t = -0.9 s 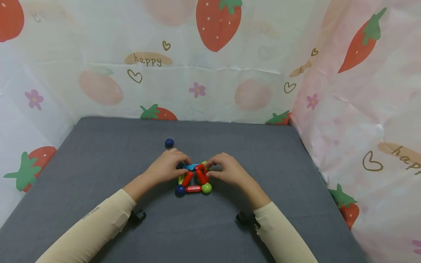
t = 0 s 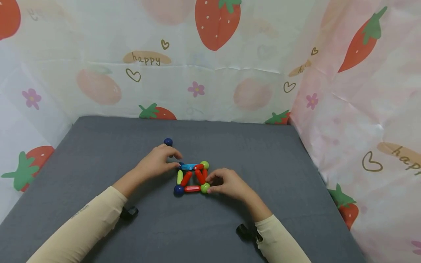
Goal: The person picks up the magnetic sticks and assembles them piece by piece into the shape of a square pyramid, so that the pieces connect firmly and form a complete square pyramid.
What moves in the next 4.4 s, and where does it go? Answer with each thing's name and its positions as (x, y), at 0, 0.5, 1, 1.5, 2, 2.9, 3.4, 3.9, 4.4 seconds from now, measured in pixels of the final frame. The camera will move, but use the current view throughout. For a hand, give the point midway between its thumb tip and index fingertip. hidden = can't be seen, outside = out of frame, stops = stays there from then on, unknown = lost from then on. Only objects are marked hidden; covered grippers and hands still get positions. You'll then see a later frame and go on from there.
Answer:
dark blue magnetic ball: (168, 142) (168, 142) (168, 142) (168, 143) (168, 143) (169, 141) (175, 146) (186, 157) (192, 164)
left hand: (180, 160) (171, 145) (168, 139) (171, 141) (170, 141) (171, 140) (177, 146) (187, 155) (193, 163)

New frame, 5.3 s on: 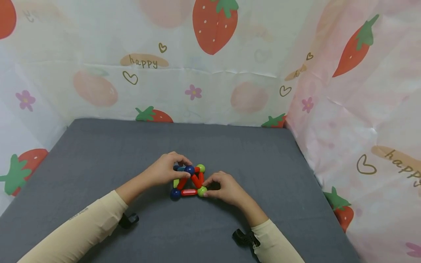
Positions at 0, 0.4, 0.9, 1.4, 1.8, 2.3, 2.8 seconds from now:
left hand: (190, 169) (190, 168) (190, 167) (182, 167) (182, 177) stops

